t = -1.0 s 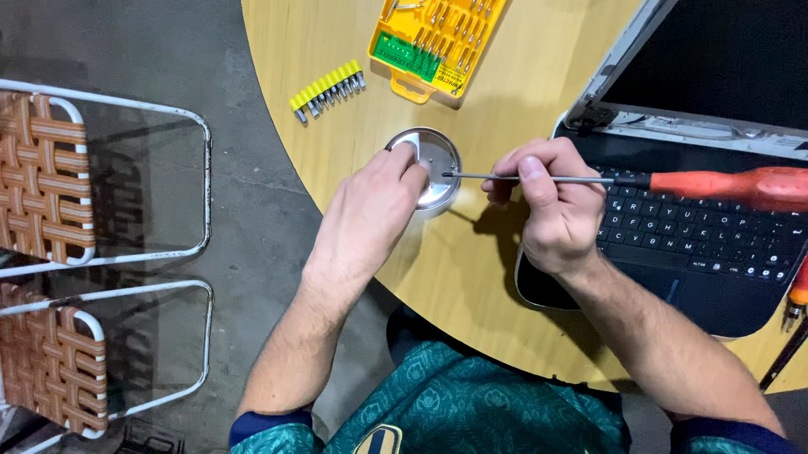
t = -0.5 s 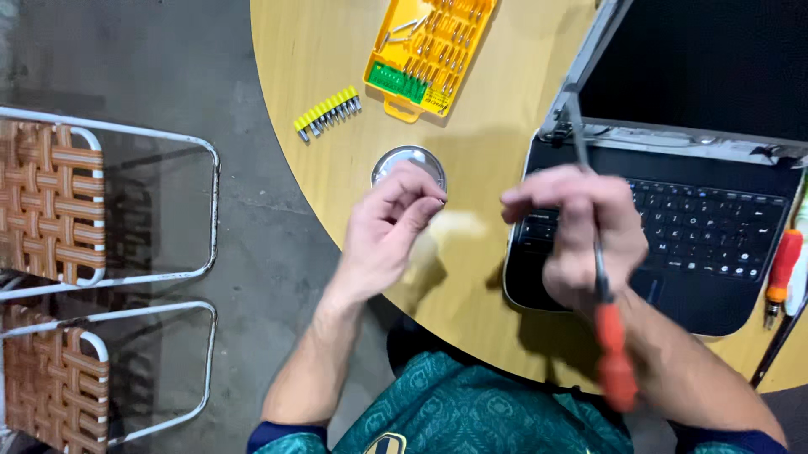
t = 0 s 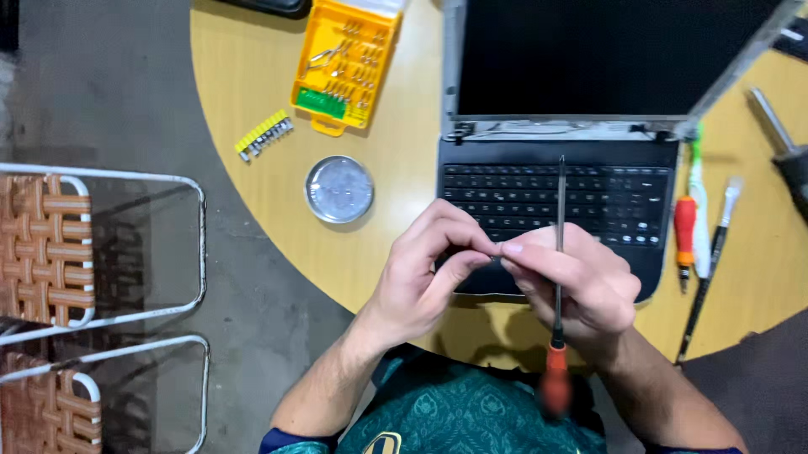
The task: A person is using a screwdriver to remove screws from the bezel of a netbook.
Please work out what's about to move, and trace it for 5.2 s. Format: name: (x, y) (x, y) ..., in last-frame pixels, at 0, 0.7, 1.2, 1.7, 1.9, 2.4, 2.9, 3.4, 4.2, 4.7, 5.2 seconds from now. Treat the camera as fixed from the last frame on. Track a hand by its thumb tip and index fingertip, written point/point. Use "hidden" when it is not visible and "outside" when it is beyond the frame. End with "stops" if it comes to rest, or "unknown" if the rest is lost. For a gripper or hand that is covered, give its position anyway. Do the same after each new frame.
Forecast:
long red-handled screwdriver: (558, 322) outside outside (788, 321) (799, 347) outside outside outside outside outside outside
tiny screw: (499, 250) (720, 298) (718, 285) (717, 273) (717, 269) (690, 257) (699, 270) (704, 261) (753, 203) (754, 119) (731, 115)
left hand: (484, 249)/(494, 246) (705, 296)/(717, 289) (741, 296)/(748, 283) (727, 279)/(732, 273) (711, 273)/(715, 271) (683, 250)/(682, 256) (693, 262)/(692, 266) (692, 258)/(690, 256) (700, 213)/(705, 154) (634, 114)/outside (629, 100)/(680, 1)
right hand: (508, 261)/(502, 245) (747, 305)/(729, 303) (754, 289)/(752, 282) (734, 281)/(736, 278) (707, 295)/(729, 261) outside/(780, 332) outside/(767, 294) outside/(763, 284) outside/(797, 234) (799, 156)/(777, 142) (763, 153)/(750, 137)

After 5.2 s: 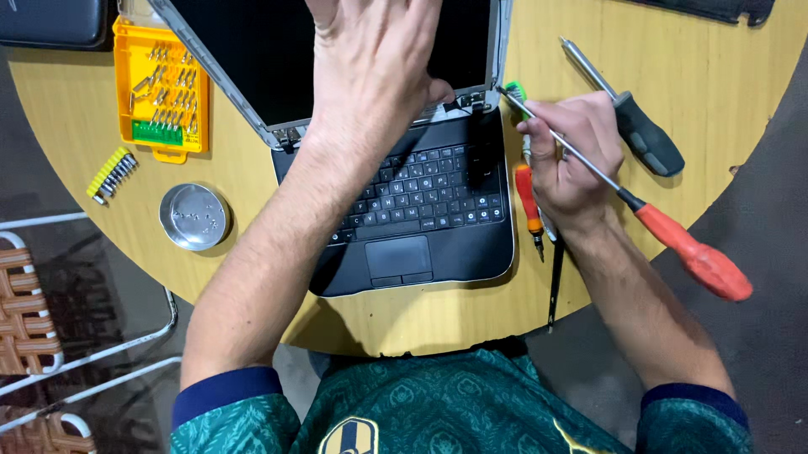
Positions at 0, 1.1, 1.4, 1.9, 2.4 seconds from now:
long red-handled screwdriver: (627, 198) (557, 225) (545, 219) (542, 200) (537, 200)
tiny screw: (499, 88) (493, 82) (495, 84) (491, 70) (490, 60)
left hand: (438, 79)/outside (423, 79)/outside (438, 88)/outside (543, 199)/(549, 199) (530, 198)/(560, 183)
right hand: (529, 124)/(526, 106) (505, 118)/(531, 143) (498, 111)/(536, 148) (472, 118)/(529, 137) (526, 182)/(496, 135)

